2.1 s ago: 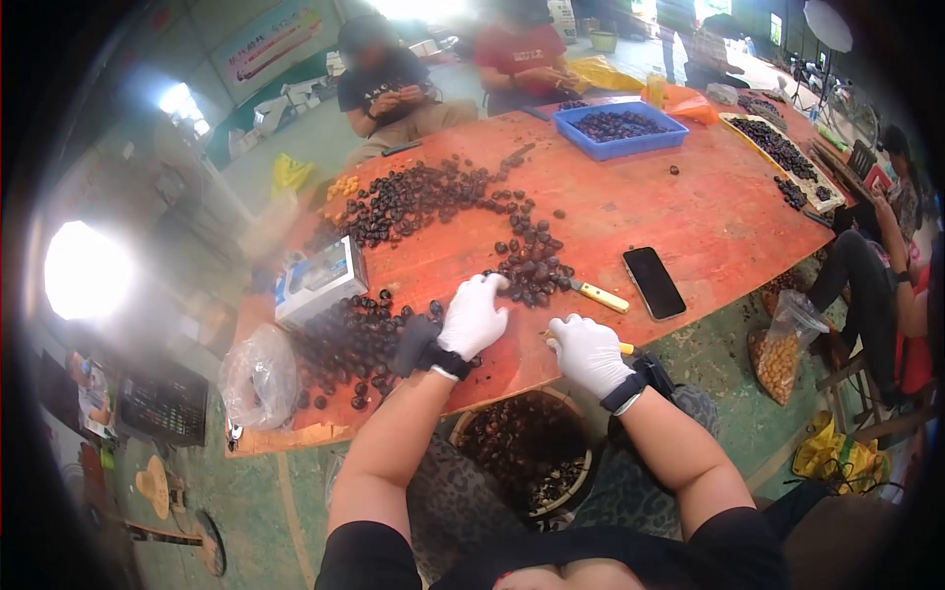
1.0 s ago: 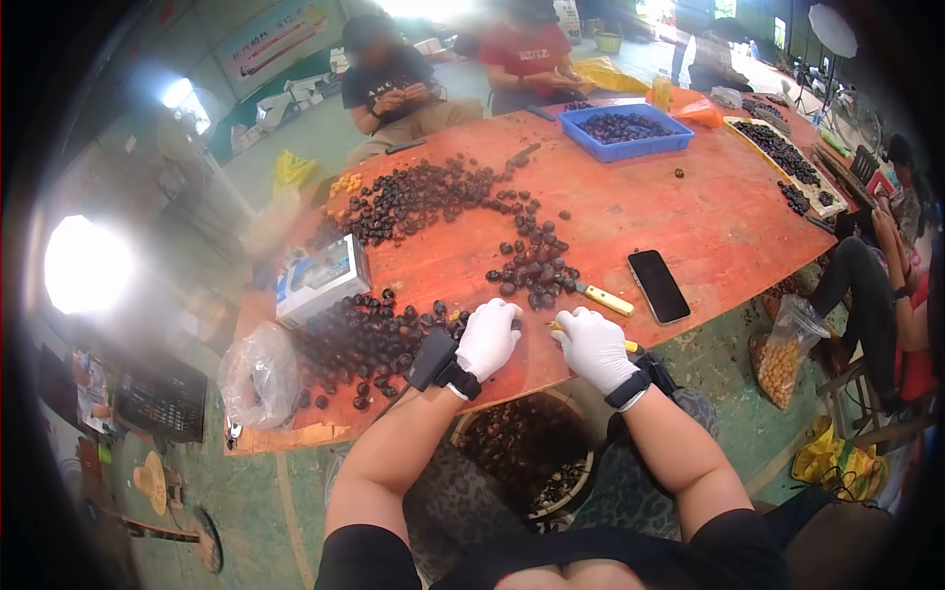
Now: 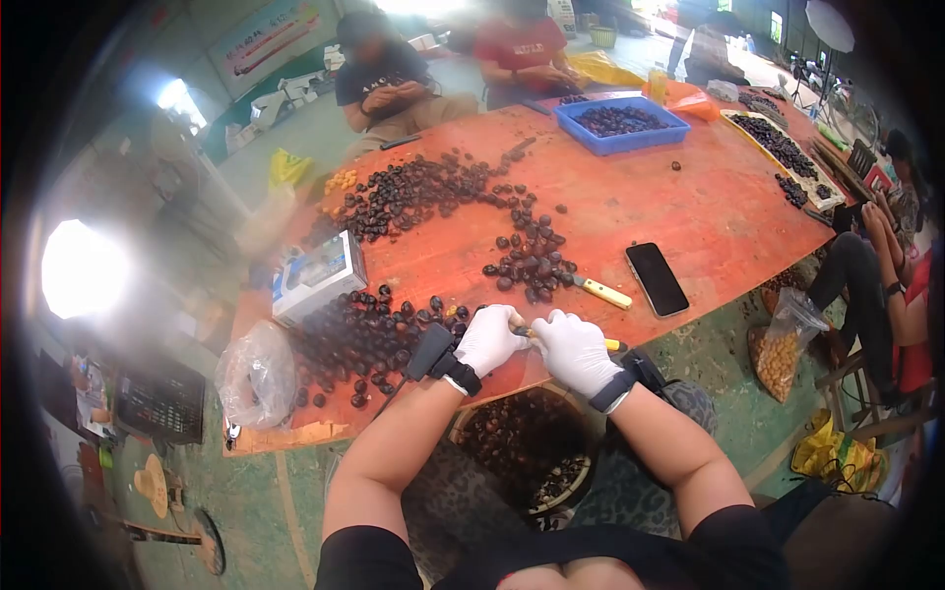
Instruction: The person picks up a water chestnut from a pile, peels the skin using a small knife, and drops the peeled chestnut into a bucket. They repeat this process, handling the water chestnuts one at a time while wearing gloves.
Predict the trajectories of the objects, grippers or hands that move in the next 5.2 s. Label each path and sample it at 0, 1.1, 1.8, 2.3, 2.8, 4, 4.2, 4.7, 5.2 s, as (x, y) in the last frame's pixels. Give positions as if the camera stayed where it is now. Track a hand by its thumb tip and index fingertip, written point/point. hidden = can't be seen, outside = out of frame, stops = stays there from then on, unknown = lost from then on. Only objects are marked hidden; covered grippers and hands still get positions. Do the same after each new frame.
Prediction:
yellow utility knife: (576, 338) (586, 332) (577, 339) (599, 336) (594, 334) (583, 335) (590, 336) (588, 335) (582, 330)
dark water chestnut: hidden hidden hidden (508, 279) (526, 316) (527, 324) (513, 322) hidden hidden
dark water chestnut: hidden hidden hidden hidden hidden hidden hidden (488, 278) (512, 299)
left hand: (528, 345)/(517, 327) (530, 346)/(525, 324) (533, 346)/(517, 329) (523, 314)/(508, 288) (525, 327)/(529, 314) (526, 334)/(522, 316) (516, 331)/(515, 320) (490, 292)/(489, 274) (518, 309)/(519, 292)
right hand: (536, 342)/(545, 334) (549, 335)/(555, 327) (543, 340)/(547, 332) (564, 336)/(571, 328) (560, 332)/(569, 325) (554, 333)/(558, 328) (561, 335)/(566, 328) (553, 334)/(561, 327) (540, 336)/(536, 326)

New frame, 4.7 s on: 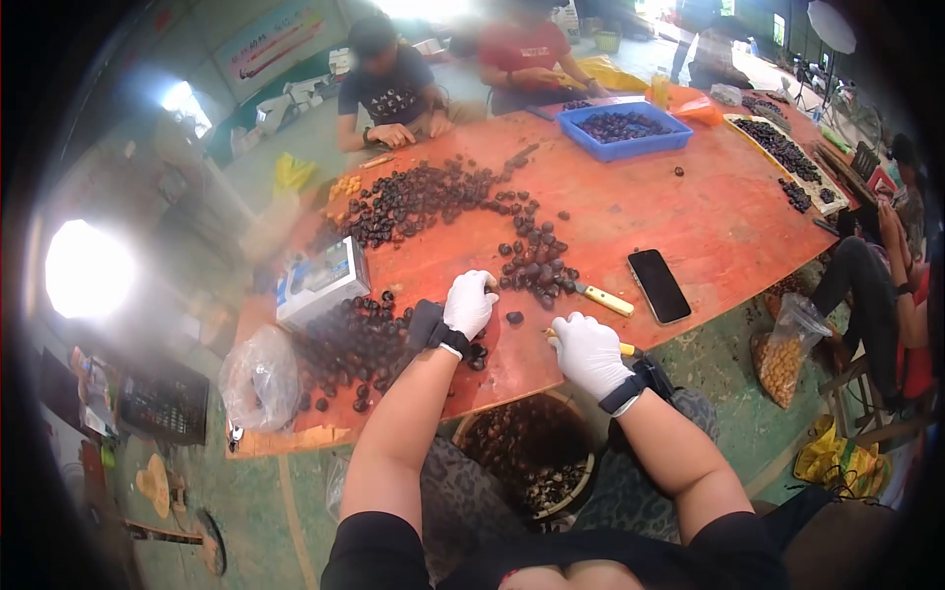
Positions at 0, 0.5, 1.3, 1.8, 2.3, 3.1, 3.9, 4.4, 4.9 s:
dark water chestnut: (490, 285) (513, 307) (525, 332) (525, 335) (505, 327) hidden hidden hidden hidden
dark water chestnut: hidden hidden hidden hidden hidden (499, 270) (527, 340) (525, 341) (504, 327)
left hand: (492, 299)/(491, 282) (519, 316)/(521, 300) (525, 346)/(527, 328) (530, 351)/(519, 331) (506, 342)/(503, 319) (499, 283)/(496, 277) (529, 353)/(525, 337) (529, 358)/(518, 338) (508, 350)/(500, 326)
right hand: (554, 342)/(562, 334) (541, 343)/(537, 333) (543, 341)/(551, 333) (544, 343)/(552, 335) (561, 346)/(565, 340) (563, 342)/(570, 335) (551, 347)/(557, 340) stops

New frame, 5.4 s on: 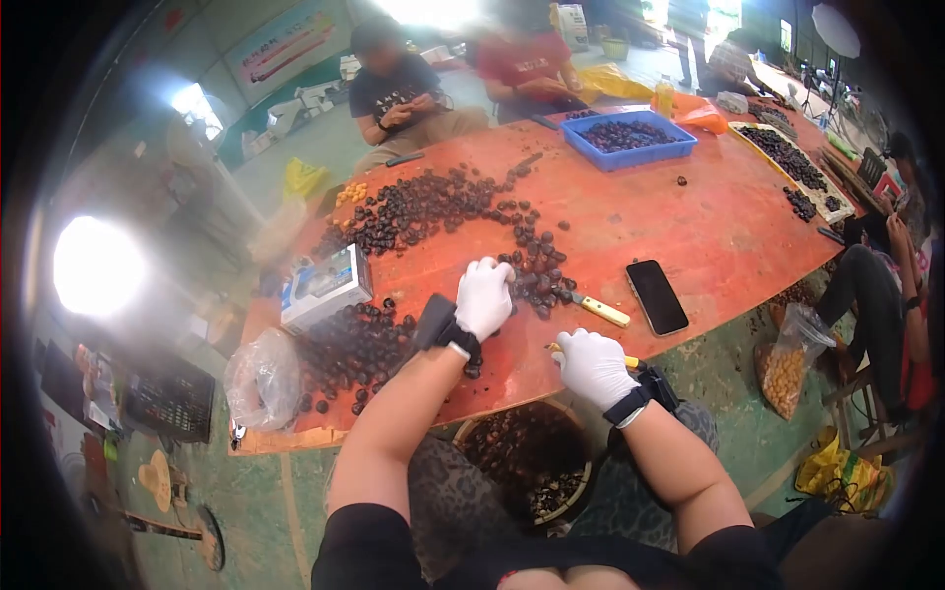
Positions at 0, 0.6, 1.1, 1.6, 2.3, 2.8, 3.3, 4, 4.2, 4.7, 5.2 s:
yellow utility knife: (594, 355) (594, 352) (587, 353) (578, 356) (576, 356) (583, 347) (573, 346) (576, 352) (575, 354) (574, 357) (570, 363)
dark water chestnut: hidden (518, 268) (521, 349) (525, 349) (524, 348) (409, 291) hidden hidden hidden hidden hidden
left hand: (504, 282)/(509, 279) (511, 276)/(518, 269) (523, 364)/(528, 346) (525, 357)/(527, 341) (525, 357)/(522, 344) (412, 302)/(414, 283) (319, 500)/(314, 493) (214, 434)/(204, 427) (228, 389)/(218, 384) (308, 462)/(315, 461) (347, 429)/(343, 424)
right hand: (562, 356)/(568, 350) (563, 351)/(569, 346) (554, 354)/(562, 348) (546, 358)/(552, 350) (545, 357)/(549, 349) (550, 347)/(560, 340) (542, 344)/(553, 336) (545, 352)/(556, 345) (546, 353)/(556, 347) (546, 358)/(553, 350) (553, 361)/(553, 351)

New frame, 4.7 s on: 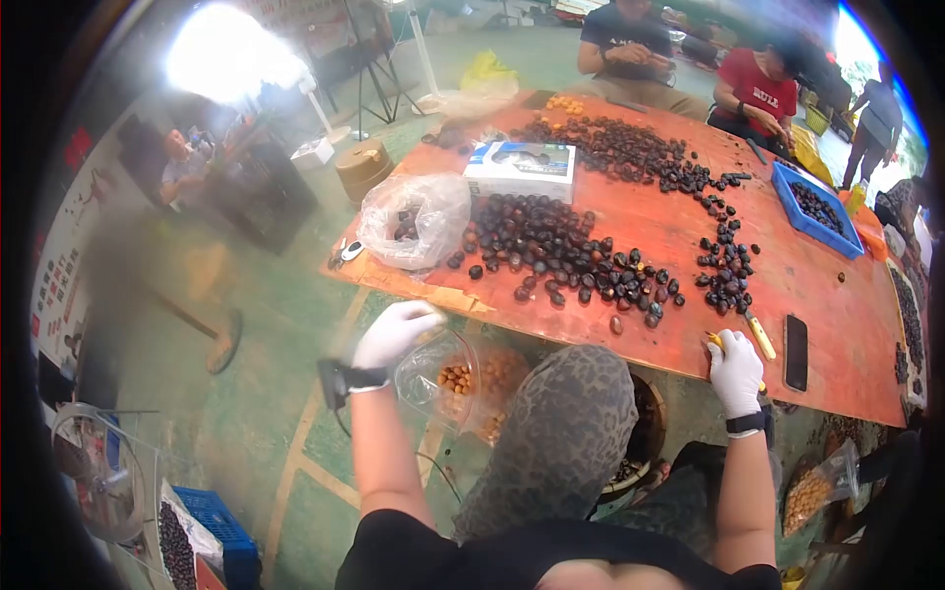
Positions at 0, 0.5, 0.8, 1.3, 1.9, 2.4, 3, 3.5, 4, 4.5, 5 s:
yellow utility knife: (734, 360) (727, 362) (722, 360) (721, 362) (717, 334) (750, 358) (759, 363) (748, 363) (718, 374) (689, 363) (690, 358)
dark water chestnut: hidden hidden hidden hidden (446, 300) (728, 306) hidden hidden hidden hidden hidden
pile of dark water chestnuts: (557, 251) (557, 251) (557, 251) (557, 251) (557, 251) (557, 251) (557, 254) (555, 255) (544, 242) (536, 244) (566, 264)
left hand: (438, 318)/(442, 321) (449, 308)/(446, 301) (468, 308)/(465, 301) (448, 312)/(447, 305) (441, 318)/(450, 286) (721, 319)/(733, 298) (700, 297)/(702, 293) (677, 283)/(679, 277) (654, 266)/(654, 262) (642, 232)/(643, 223) (623, 199)/(617, 191)
right hand: (712, 346)/(722, 343) (712, 353)/(718, 345) (712, 352)/(718, 344) (708, 350)/(716, 341) (693, 321)/(702, 306) (729, 337)/(746, 336) (748, 346)/(754, 344) (734, 345)/(742, 344) (694, 361)/(687, 339) (629, 355)/(610, 326) (626, 344)/(613, 312)

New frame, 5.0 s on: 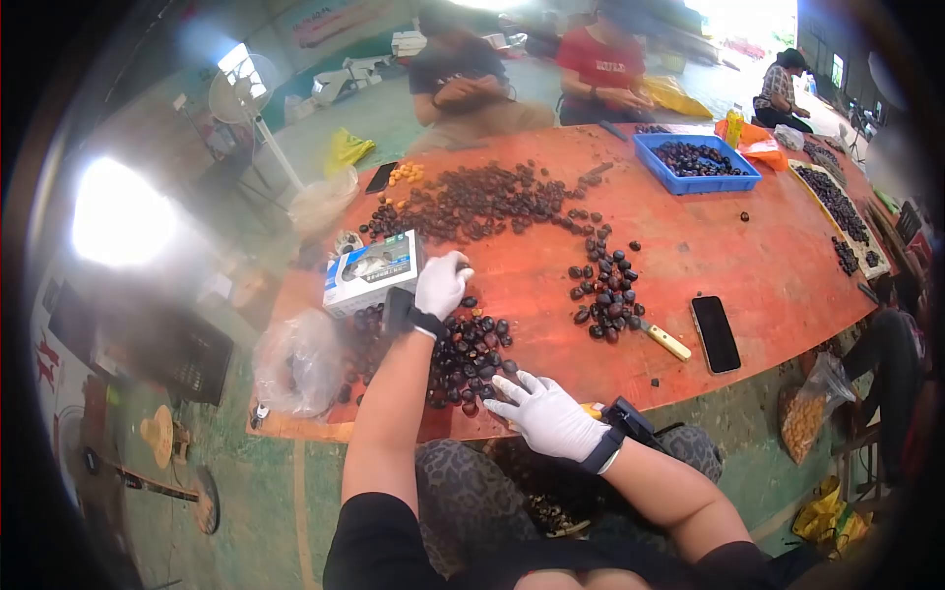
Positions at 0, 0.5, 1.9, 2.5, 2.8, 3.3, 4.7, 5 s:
yellow utility knife: (586, 410) (583, 410) (642, 390) (642, 386) (638, 392) (631, 394) (639, 392) (630, 386)
pile of dark water chestnuts: (446, 351) (449, 349) (484, 357) stops
left hand: (469, 271)/(461, 264) (471, 280)/(468, 285) (582, 388)/(583, 368) (578, 389)/(576, 370) (583, 391)/(574, 371) (584, 389)/(572, 372) (571, 384)/(575, 365) (574, 384)/(578, 368)
right hand: (514, 425)/(490, 400) (515, 416)/(493, 388) (606, 390)/(612, 383) (607, 387)/(606, 381) (610, 386)/(612, 379) (600, 388)/(606, 380) (602, 387)/(610, 378) (593, 387)/(598, 378)

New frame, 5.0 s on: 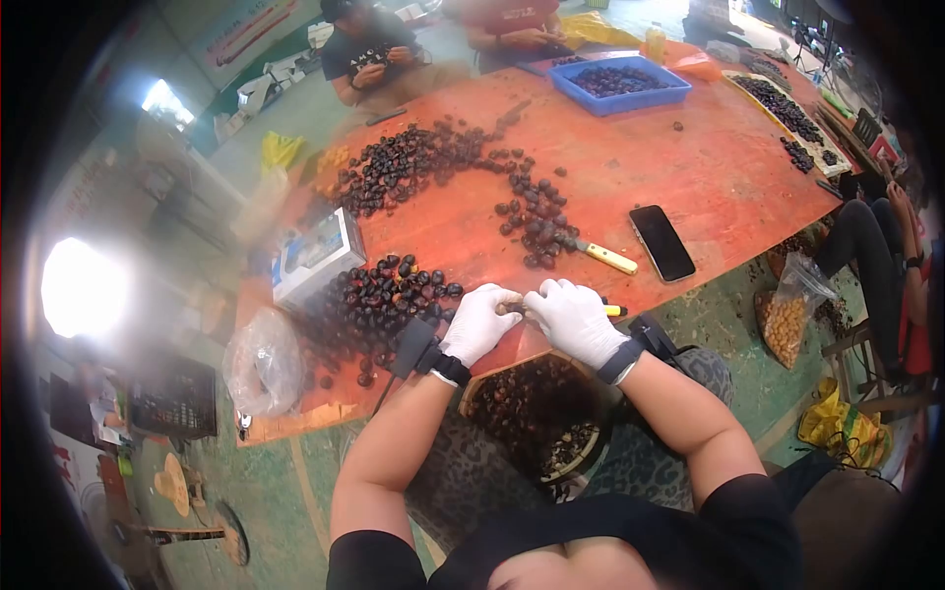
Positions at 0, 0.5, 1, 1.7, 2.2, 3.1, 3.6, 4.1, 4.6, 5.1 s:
yellow utility knife: (573, 308) (573, 310) (587, 314) (596, 308) (586, 306) (601, 308) (603, 307) (578, 309) stops
dark water chestnut: (514, 307) (516, 303) (485, 305) hidden hidden hidden hidden hidden hidden hidden
dark water chestnut: hidden hidden hidden (525, 298) (521, 305) (479, 281) hidden hidden hidden hidden
dark water chestnut: hidden hidden hidden hidden hidden hidden (506, 242) (515, 304) stops
left hand: (517, 318)/(518, 301) (521, 313)/(512, 301) (491, 313)/(487, 306) (525, 307)/(526, 292) (522, 315)/(519, 299) (479, 300)/(473, 290) (510, 250)/(509, 234) (514, 315)/(516, 299) (517, 319)/(512, 301) (520, 320)/(510, 304)
right hand: (534, 317)/(538, 307) (541, 310)/(541, 303) (546, 313)/(551, 304) (561, 305)/(563, 296) (553, 312)/(551, 305) (561, 305)/(565, 296) (565, 302)/(567, 293) (542, 311)/(545, 302) stops

